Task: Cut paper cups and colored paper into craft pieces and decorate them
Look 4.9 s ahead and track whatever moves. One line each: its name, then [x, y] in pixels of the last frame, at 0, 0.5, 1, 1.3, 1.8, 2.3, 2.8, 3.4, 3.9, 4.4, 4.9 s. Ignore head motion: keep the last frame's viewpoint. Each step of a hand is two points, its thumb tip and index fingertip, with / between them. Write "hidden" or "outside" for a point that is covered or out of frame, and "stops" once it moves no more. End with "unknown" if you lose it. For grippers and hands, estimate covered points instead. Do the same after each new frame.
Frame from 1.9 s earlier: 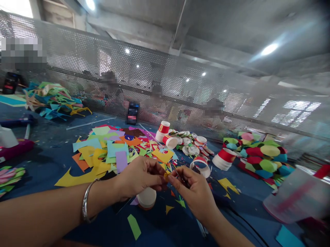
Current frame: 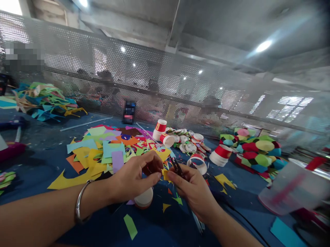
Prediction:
small dark thread snips: [176, 167] [176, 170] [168, 168] [167, 170] [166, 174] [166, 175] [169, 175] [168, 176] [167, 177] [163, 178] [162, 178]
small folded yellow paper: [165, 175] [162, 174] [159, 164] [158, 164] [160, 169] [161, 170] [163, 170] [163, 172] [162, 173] [160, 174] [157, 176]
left hand: [162, 176]/[163, 173] [164, 176]/[159, 170] [157, 164]/[152, 153] [156, 163]/[152, 151] [157, 169]/[156, 156] [158, 171]/[158, 158] [158, 172]/[159, 158] [158, 173]/[161, 159] [156, 174]/[161, 164] [152, 179]/[162, 165] [155, 180]/[159, 159]
right hand: [167, 171]/[170, 177] [166, 171]/[167, 179] [166, 170]/[166, 179] [166, 170]/[167, 180] [164, 174]/[164, 183] [163, 175]/[164, 184] [165, 176]/[165, 184] [165, 177]/[170, 189] [163, 178]/[171, 191] [160, 179]/[170, 193] [160, 179]/[171, 193]

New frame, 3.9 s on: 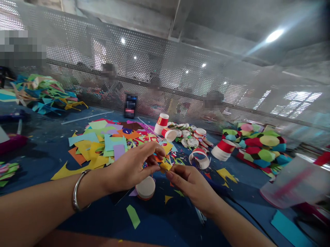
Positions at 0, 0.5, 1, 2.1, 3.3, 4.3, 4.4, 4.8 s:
small dark thread snips: [169, 170] [165, 171] [164, 171] [177, 156] [178, 156] [174, 157] stops
small folded yellow paper: [165, 166] [162, 167] [159, 169] hidden hidden hidden hidden hidden
small yellow paper scrap: hidden hidden hidden hidden [158, 141] [163, 159] stops
left hand: [158, 167]/[164, 158] [155, 171]/[164, 158] [157, 173]/[161, 153] [155, 147]/[159, 144] [154, 144]/[156, 145] [164, 159]/[161, 156] [163, 158]/[159, 156] [160, 154]/[156, 152]
right hand: [166, 171]/[173, 184] [162, 172]/[172, 186] [162, 172]/[174, 186] [174, 159]/[177, 168] [175, 159]/[179, 167] [173, 160]/[178, 168] stops

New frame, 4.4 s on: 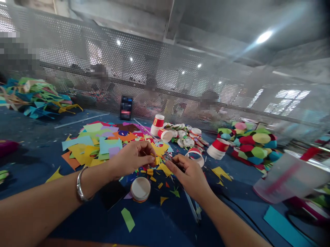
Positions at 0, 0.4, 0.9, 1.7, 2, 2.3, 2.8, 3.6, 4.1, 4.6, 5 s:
small dark thread snips: [169, 158] [169, 159] [166, 163] [164, 166] [164, 167] [164, 167] [169, 161] stops
left hand: [157, 159]/[154, 157] [155, 155]/[151, 153] [157, 160]/[152, 154] [159, 171]/[158, 160] [159, 172]/[158, 163] [159, 172]/[157, 161] [149, 160]/[152, 159] [153, 162]/[152, 161] [147, 168]/[149, 167] [150, 164]/[150, 163] [155, 162]/[155, 158]
right hand: [167, 161]/[172, 169] [167, 162]/[172, 170] [164, 166]/[170, 174] [161, 170]/[169, 180] [161, 171]/[170, 181] [160, 170]/[169, 181] [166, 163]/[175, 173] [166, 163]/[175, 172] [165, 166]/[175, 174] stops

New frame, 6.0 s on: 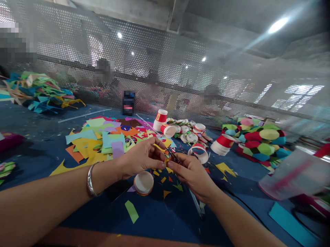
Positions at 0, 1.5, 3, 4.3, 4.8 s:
left hand: [168, 167]/[165, 150] [166, 159]/[163, 161] [168, 167]/[163, 156] [160, 150]/[160, 148] [163, 154]/[162, 151]

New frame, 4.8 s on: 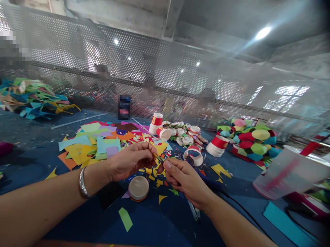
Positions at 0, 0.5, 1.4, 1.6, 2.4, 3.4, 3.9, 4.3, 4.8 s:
tiny yellow paper piece: hidden hidden hidden hidden hidden [152, 161] [157, 163] [159, 166] [157, 163]
left hand: [156, 158]/[156, 155] [159, 161]/[159, 159] [145, 167]/[150, 165] [149, 173]/[152, 167] [145, 168]/[148, 167] [148, 166]/[149, 165] [157, 161]/[154, 158] [159, 165]/[156, 158] [158, 165]/[156, 156]

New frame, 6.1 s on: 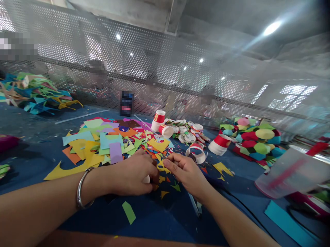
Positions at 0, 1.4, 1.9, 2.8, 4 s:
left hand: [154, 187]/[155, 188] [157, 158]/[156, 160] [154, 159]/[160, 159] [157, 150]/[156, 148] [160, 157]/[156, 147]
right hand: [162, 161]/[168, 169] [163, 162]/[170, 169] [162, 164]/[169, 169] [165, 161]/[170, 169] [170, 156]/[166, 172]

